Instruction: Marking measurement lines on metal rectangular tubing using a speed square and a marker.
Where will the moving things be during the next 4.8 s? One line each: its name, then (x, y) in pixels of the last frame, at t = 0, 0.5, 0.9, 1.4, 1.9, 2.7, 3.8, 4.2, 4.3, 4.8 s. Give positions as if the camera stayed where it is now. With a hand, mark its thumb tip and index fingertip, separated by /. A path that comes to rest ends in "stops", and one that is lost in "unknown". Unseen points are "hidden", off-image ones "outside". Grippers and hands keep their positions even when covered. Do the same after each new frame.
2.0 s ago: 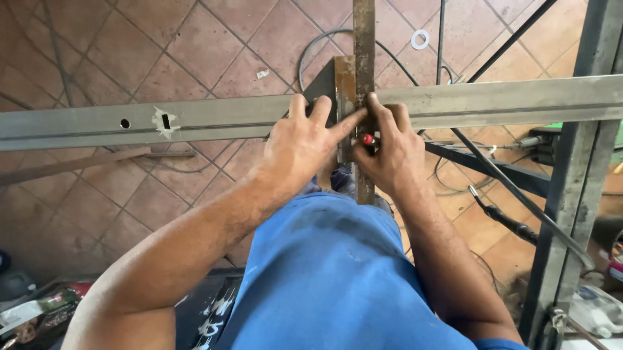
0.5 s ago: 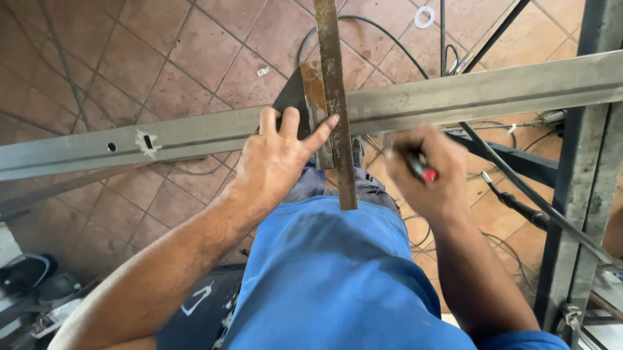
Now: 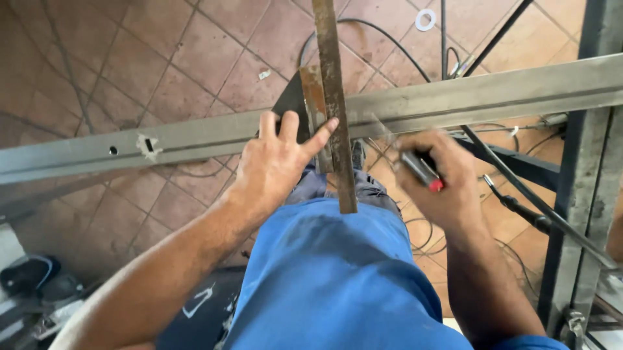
dark triangular speed square: (294, 105) (294, 105) (293, 105) (293, 107) (289, 112) (318, 108) (325, 110) (322, 108) stops
short rusty metal bar: (317, 119) (317, 118) (316, 118) (318, 117) (330, 111) (474, 88) (452, 98) (449, 97) (450, 96) (442, 94)
long rusty metal bar: (335, 95) (334, 98) (333, 98) (337, 105) (339, 82) (496, 44) (491, 38) (488, 49) (493, 62) (493, 62)
red-capped screwdriver scribe: (417, 165) (378, 138) (386, 142) (409, 144) (345, 133) (483, 114) (463, 124) (458, 118) (459, 120) (389, 152)
left hand: (294, 138)/(332, 126) (294, 139)/(332, 126) (292, 140)/(333, 125) (292, 140)/(334, 125) (304, 147)/(290, 127) (321, 146)/(316, 103) (330, 149)/(322, 102) (329, 142)/(320, 102) (330, 138)/(321, 102) (322, 148)/(317, 107)
right hand: (394, 163)/(396, 147) (366, 131)/(372, 123) (368, 134)/(373, 129) (395, 137)/(402, 120) (325, 149)/(337, 97) (462, 120)/(490, 90) (443, 122)/(474, 80) (444, 120)/(470, 76) (441, 121)/(469, 78) (384, 154)/(370, 115)

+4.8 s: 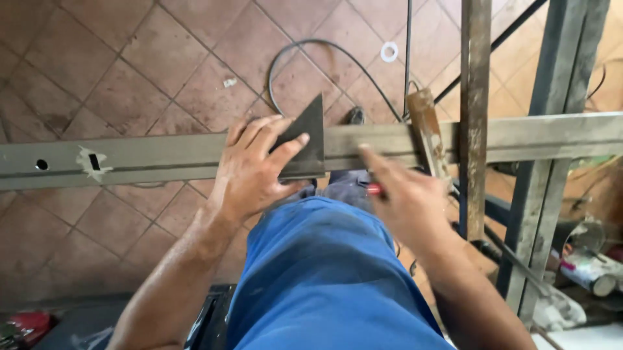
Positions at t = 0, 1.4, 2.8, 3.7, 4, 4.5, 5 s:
dark triangular speed square: (307, 140) (317, 139) (317, 139) (316, 139) (319, 135) (314, 130) (320, 129)
short rusty metal bar: (428, 138) (417, 145) (417, 145) (416, 147) (399, 149) (342, 144) (345, 147)
red-capped screwdriver scribe: (375, 189) (422, 160) (424, 159) (424, 158) (413, 161) (360, 148) (454, 174)
left hand: (306, 178)/(306, 138) (329, 176)/(317, 134) (326, 177)/(316, 135) (331, 180)/(315, 136) (312, 177)/(316, 147) (316, 165)/(327, 151) (321, 170)/(347, 154)
right hand: (368, 189)/(359, 151) (407, 158)/(429, 114) (406, 160)/(431, 114) (403, 161)/(429, 116) (398, 163)/(413, 116) (335, 155)/(347, 110) (447, 160)/(425, 155)

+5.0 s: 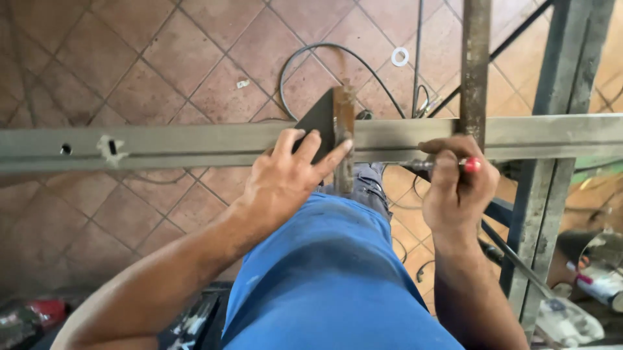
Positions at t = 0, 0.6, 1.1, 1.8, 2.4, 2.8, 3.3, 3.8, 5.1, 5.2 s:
dark triangular speed square: (320, 121) (321, 121) (322, 121) (316, 135) (334, 131) (337, 131) (337, 132) (337, 130) (340, 117) (340, 116)
short rusty metal bar: (344, 138) (345, 137) (345, 138) (380, 133) (415, 135) (415, 135) (415, 135) (415, 135) (367, 133) (361, 133)
long rusty metal bar: (474, 102) (474, 102) (474, 102) (474, 102) (474, 102) (474, 102) (474, 102) (474, 102) (390, 118) (384, 119)
red-capped screwdriver scribe: (448, 165) (382, 166) (383, 168) (385, 154) (477, 193) (531, 180) (518, 159) (509, 144) (413, 139) (406, 139)
left hand: (321, 161)/(345, 145) (314, 157)/(344, 147) (315, 157)/(343, 148) (317, 173)/(316, 126) (338, 171)/(337, 126) (336, 169)/(342, 127) (334, 173)/(340, 129) (341, 169)/(340, 128) (332, 159)/(339, 141) (334, 159)/(340, 141)
right hand: (441, 151)/(421, 147) (373, 157)/(381, 160) (372, 159)/(380, 160) (365, 159)/(391, 124) (512, 186)/(468, 162) (511, 160)/(505, 170) (500, 146)/(497, 133) (485, 139)/(489, 122) (388, 137)/(399, 125) (381, 137)/(393, 126)

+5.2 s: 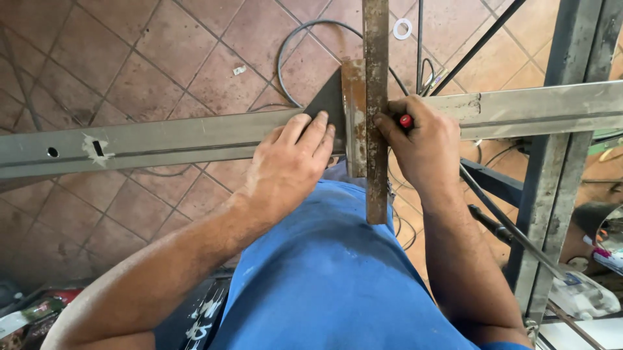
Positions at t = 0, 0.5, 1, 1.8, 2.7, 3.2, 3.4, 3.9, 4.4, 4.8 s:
dark triangular speed square: (329, 101) (332, 99) (333, 102) (334, 100) (327, 114) (341, 113) (355, 114) (367, 116) (369, 115) (357, 116)
short rusty metal bar: (354, 118) (359, 116) (363, 116) (366, 113) (357, 118) (528, 99) (535, 101) (530, 97) (533, 97) (530, 101)
long rusty metal bar: (376, 101) (384, 100) (399, 92) (402, 86) (379, 100) (564, 69) (573, 76) (576, 69) (583, 77) (583, 77)
red-capped screwdriver scribe: (404, 121) (404, 119) (441, 150) (428, 148) (368, 147) (530, 132) (541, 137) (528, 141) (538, 142) (401, 154)
left hand: (326, 148)/(330, 128) (335, 140)/(374, 132) (318, 151)/(375, 130) (329, 150)/(377, 128) (333, 162)/(331, 127) (345, 159)/(341, 107) (357, 157)/(356, 106) (377, 157)/(366, 105) (378, 156)/(366, 104) (366, 157)/(354, 106)
right hand: (377, 120)/(389, 108) (381, 120)/(390, 106) (426, 144)/(443, 141) (418, 148)/(423, 138) (345, 146)/(376, 107) (500, 128)/(548, 94) (511, 129)/(555, 90) (505, 123)/(536, 91) (512, 125)/(540, 88) (397, 153)/(387, 98)

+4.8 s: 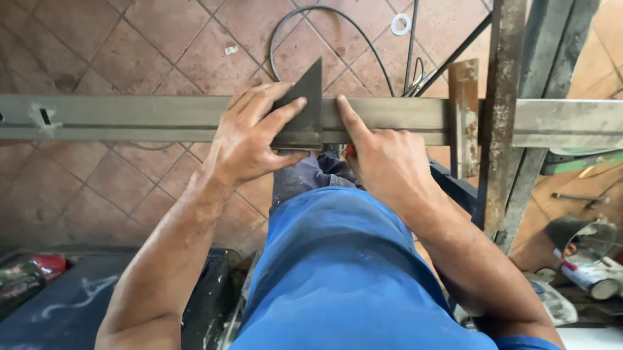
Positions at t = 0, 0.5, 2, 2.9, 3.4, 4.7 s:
dark triangular speed square: (305, 109) (306, 109) (320, 104) stops
short rusty metal bar: (464, 119) (464, 119) (464, 119) (464, 119) (464, 119) (446, 119)
long rusty metal bar: (500, 102) (500, 51) (504, 102) stops
red-capped screwdriver scribe: (350, 152) (519, 118) (409, 172) (378, 165) (378, 164) (467, 150)
left hand: (312, 151)/(301, 99) (308, 152)/(303, 98) (329, 149)/(321, 98) (328, 150)/(321, 96) (330, 149)/(321, 96) (308, 148)/(325, 113)
right hand: (346, 150)/(340, 94) (482, 117)/(530, 88) (392, 173)/(405, 153) (363, 151)/(374, 150) (361, 150)/(375, 152) (465, 145)/(473, 132)

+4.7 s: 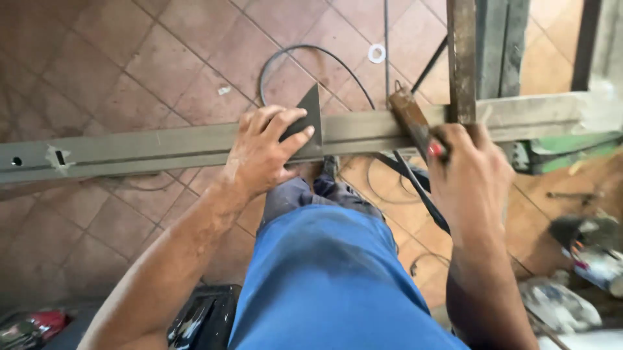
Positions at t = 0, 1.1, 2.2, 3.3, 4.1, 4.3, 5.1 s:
dark triangular speed square: (307, 124) (304, 118) (311, 118) (307, 115) (319, 123) stops
short rusty metal bar: (414, 124) (328, 134) (332, 132) (329, 127) (394, 117) stops
long rusty metal bar: (463, 92) (463, 92) (463, 92) (463, 92) (463, 92) (463, 92) (459, 116)
red-capped screwdriver scribe: (437, 149) (414, 135) (374, 154) (345, 156) (460, 165) (481, 148) (485, 132)
left hand: (300, 166)/(312, 132) (304, 158)/(326, 140) (304, 161)/(331, 141) (306, 159)/(312, 143) (325, 166)/(326, 119) stops
right hand: (435, 145)/(439, 133) (392, 131)/(378, 122) (358, 146)/(365, 141) (324, 157)/(339, 118) (445, 143)/(440, 135) (473, 129)/(473, 113) (471, 126)/(471, 108)

